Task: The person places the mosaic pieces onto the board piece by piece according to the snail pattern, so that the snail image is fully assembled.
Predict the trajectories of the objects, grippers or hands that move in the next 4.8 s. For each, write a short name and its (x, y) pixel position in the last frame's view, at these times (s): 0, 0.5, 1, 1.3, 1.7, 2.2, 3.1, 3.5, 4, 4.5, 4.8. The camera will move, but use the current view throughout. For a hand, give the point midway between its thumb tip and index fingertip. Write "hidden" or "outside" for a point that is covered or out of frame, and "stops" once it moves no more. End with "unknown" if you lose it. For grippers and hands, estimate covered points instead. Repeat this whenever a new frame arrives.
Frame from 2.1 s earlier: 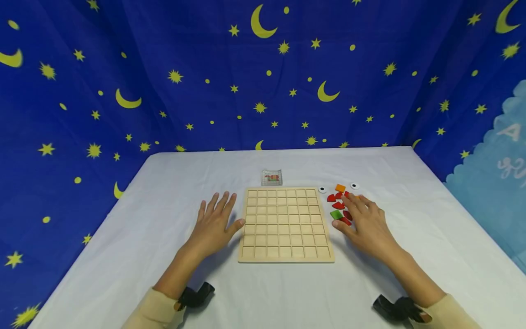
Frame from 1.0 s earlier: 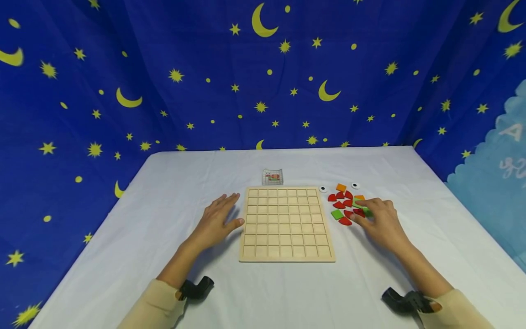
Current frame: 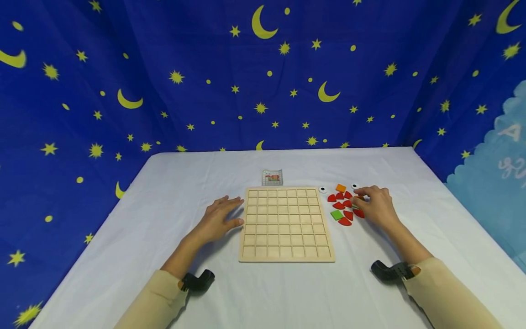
red quarter-circle tile: (348, 196) (348, 196) (347, 195) (348, 195) (348, 195) (348, 195) (336, 192) (316, 198) (305, 205) stops
right hand: (353, 196) (351, 194) (348, 194) (347, 194) (347, 194) (348, 194) (334, 193) (313, 200) (302, 206) stops

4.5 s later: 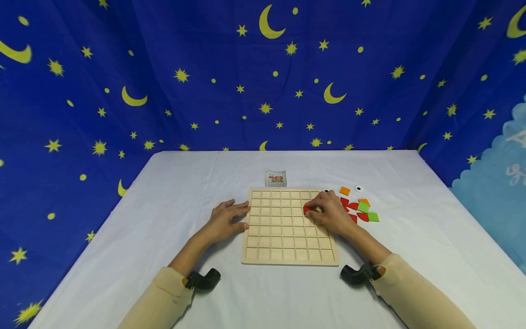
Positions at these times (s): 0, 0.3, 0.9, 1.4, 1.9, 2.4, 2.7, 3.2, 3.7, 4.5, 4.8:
right hand: (304, 210) (303, 211) (313, 207) (342, 204) (356, 215) (360, 218) (363, 218) (365, 218) (367, 217) (360, 216) (357, 215)

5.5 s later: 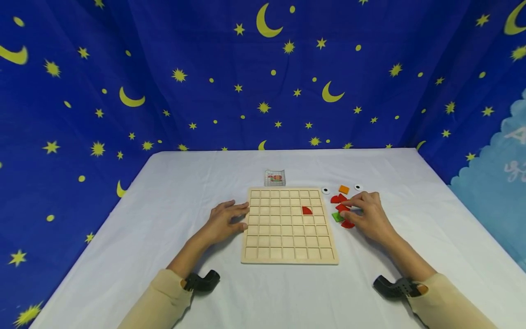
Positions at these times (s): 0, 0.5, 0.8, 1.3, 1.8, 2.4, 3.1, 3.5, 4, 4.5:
red quarter-circle tile: (344, 209) (316, 215) (311, 217) (308, 218) stops
right hand: (340, 210) (312, 217) (307, 219) (304, 219) (308, 216) (357, 197) (372, 200) (367, 201) (364, 201) (373, 202)

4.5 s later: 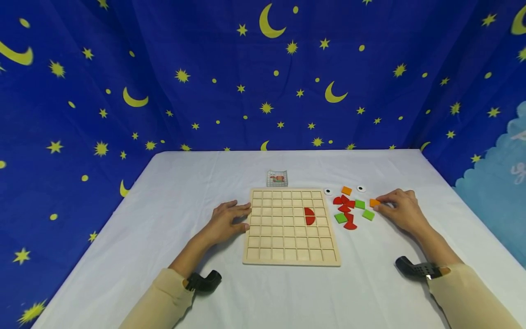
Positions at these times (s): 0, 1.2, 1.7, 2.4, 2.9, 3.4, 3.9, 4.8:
orange square tile: (375, 203) (319, 202) (303, 205) (298, 210) stops
right hand: (376, 204) (319, 204) (302, 207) (297, 211) (297, 211) (299, 210) (326, 192) (347, 189)

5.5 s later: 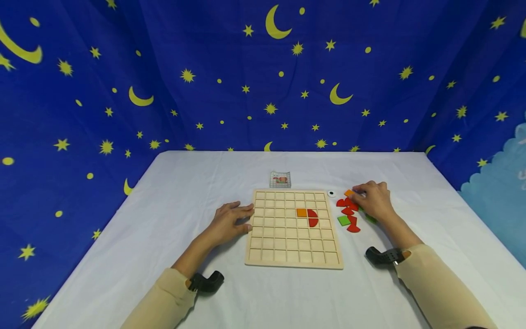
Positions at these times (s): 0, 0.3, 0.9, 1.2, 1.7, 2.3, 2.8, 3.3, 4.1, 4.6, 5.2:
orange square tile: (349, 193) (352, 193) (352, 194) (349, 194) (327, 206) (307, 218) (302, 221) stops
right hand: (352, 193) (354, 194) (353, 195) (350, 195) (326, 207) (305, 219) (301, 222) (301, 223) (339, 208) (355, 207) (356, 208)

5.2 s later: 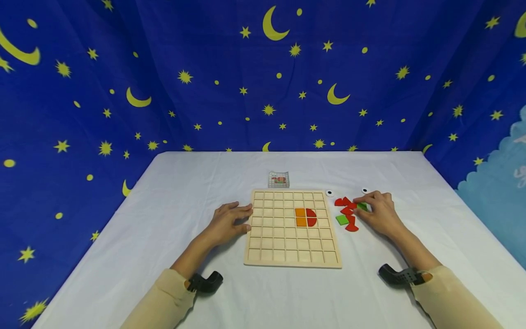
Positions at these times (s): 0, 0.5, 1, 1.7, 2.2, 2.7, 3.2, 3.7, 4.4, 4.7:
red quarter-circle tile: (352, 206) (352, 205) (344, 203) (300, 209) (291, 211) stops
right hand: (354, 207) (353, 207) (341, 205) (298, 209) (290, 210) (289, 211) (288, 212) (301, 207) (334, 201) (337, 201)

